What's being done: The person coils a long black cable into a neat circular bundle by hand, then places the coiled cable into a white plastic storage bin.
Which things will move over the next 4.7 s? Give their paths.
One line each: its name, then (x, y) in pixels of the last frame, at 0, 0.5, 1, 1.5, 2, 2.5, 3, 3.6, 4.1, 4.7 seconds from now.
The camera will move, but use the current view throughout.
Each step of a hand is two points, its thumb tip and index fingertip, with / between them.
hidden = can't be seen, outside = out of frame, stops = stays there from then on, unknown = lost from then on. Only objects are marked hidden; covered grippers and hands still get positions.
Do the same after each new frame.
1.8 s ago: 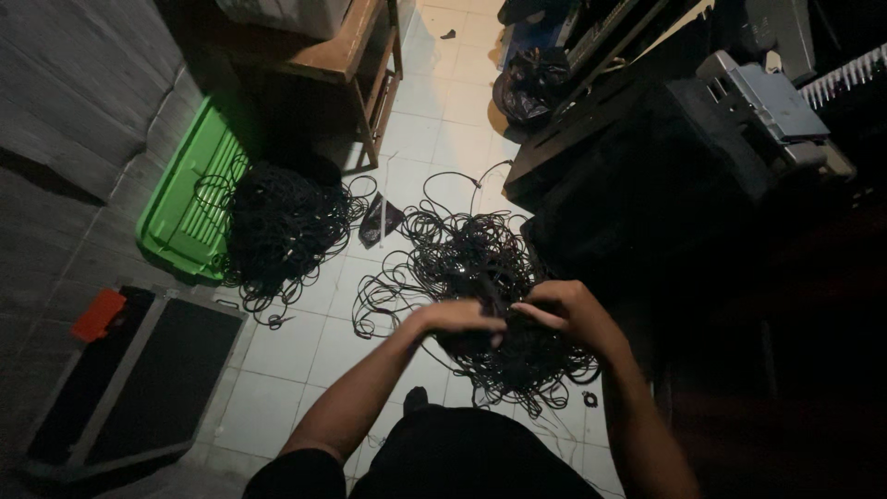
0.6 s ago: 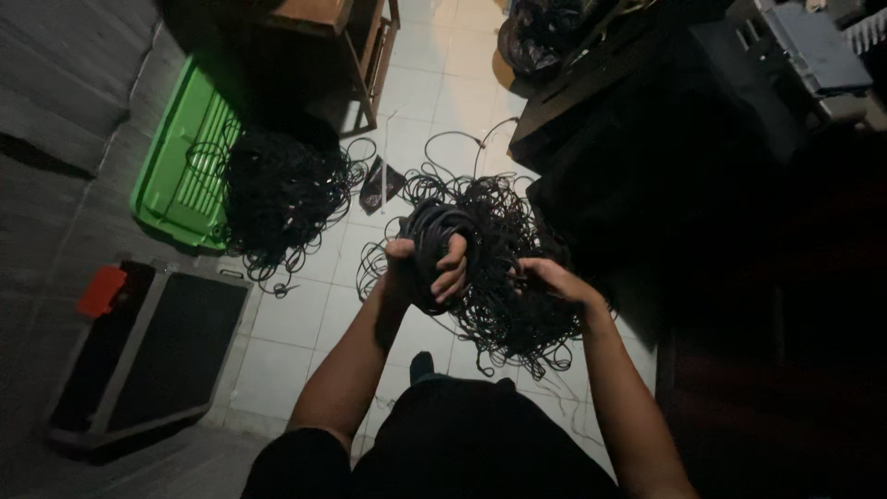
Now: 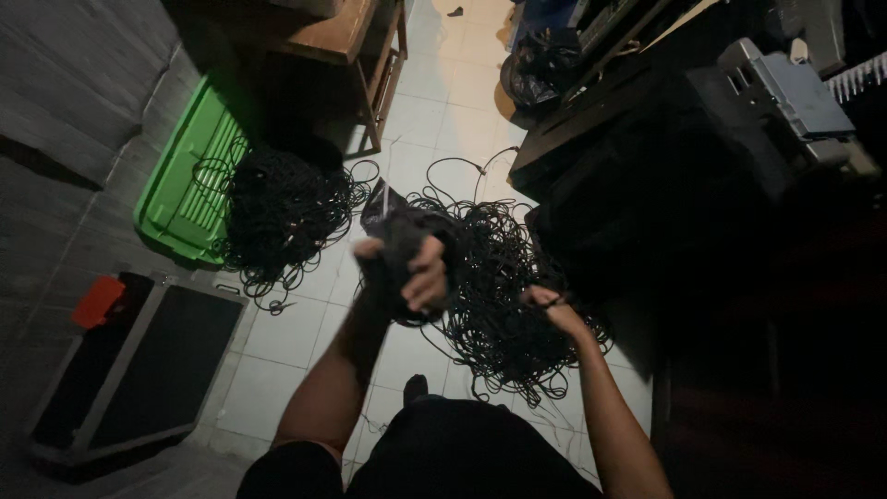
black cable coil: (413, 263) (427, 257) (465, 267) (491, 340) (487, 361) (436, 266) (467, 282) (492, 331) (417, 244) (400, 231)
left hand: (359, 250)/(409, 268) (394, 232)/(431, 248) (492, 283)/(479, 291) (478, 329)/(496, 352) (474, 333)/(475, 368) (405, 237)/(441, 259) (496, 286)/(489, 293) (477, 317)/(490, 349) (392, 227)/(432, 238) (442, 229)/(439, 239)
right hand: (527, 287)/(519, 289) (478, 307)/(473, 312) (534, 303)/(535, 294) (533, 309)/(512, 276) (551, 282)/(545, 277) (512, 293)/(511, 303) (513, 323)/(508, 312) (513, 291)/(508, 295) (500, 338)/(497, 333) (518, 328)/(514, 313)

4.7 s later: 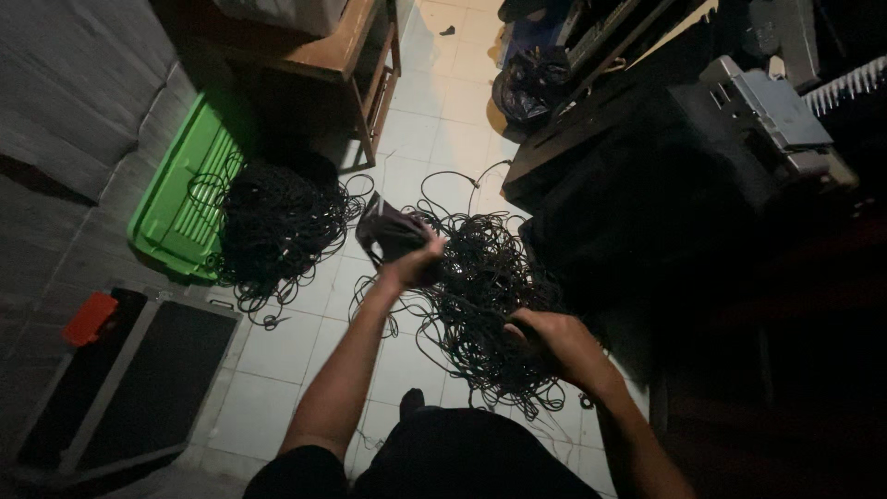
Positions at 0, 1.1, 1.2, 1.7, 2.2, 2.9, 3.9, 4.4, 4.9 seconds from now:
black cable coil: (398, 243) (406, 257) (380, 234) (484, 337) (485, 342) (398, 242) (492, 356) (479, 342) (491, 317)
left hand: (439, 240)/(436, 251) (388, 245)/(425, 253) (385, 225)/(405, 224) (504, 311)/(514, 339) (468, 314)/(491, 354) (401, 223)/(419, 230) (464, 281)/(483, 348) (450, 273)/(468, 333) (467, 267)/(502, 291)
right hand: (516, 337)/(511, 323) (499, 336)/(503, 329) (504, 340)/(506, 337) (534, 293)/(535, 282) (517, 304)/(512, 314) (494, 353)/(507, 366) (495, 295)/(486, 300) (521, 325)/(484, 291) (513, 310)/(506, 276)

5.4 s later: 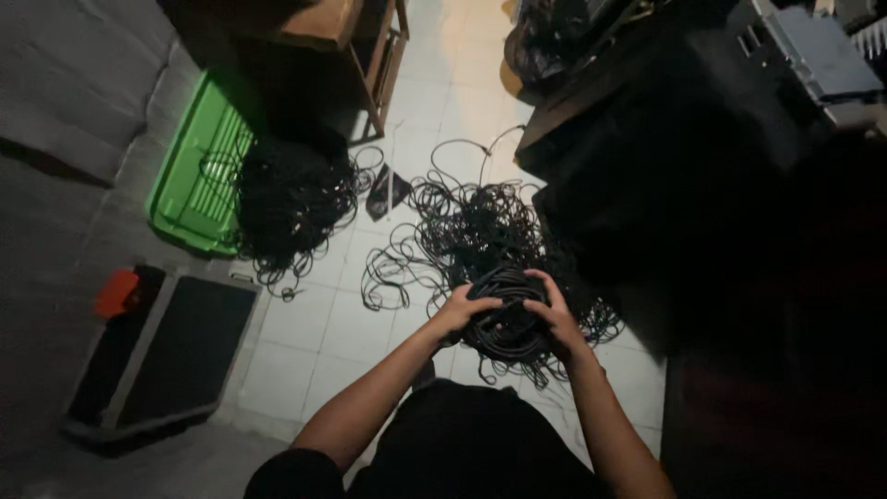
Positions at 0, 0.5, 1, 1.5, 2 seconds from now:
black cable coil: (506, 312) (534, 319) (469, 254) (397, 175) (385, 78)
left hand: (498, 302)/(502, 295) (506, 301)/(511, 293) (464, 254)/(443, 232) (386, 172)/(372, 156) (379, 80)/(360, 67)
right hand: (525, 306)/(527, 275) (554, 306)/(548, 279) (488, 240)/(488, 219) (418, 166)/(418, 148) (401, 68)/(400, 52)

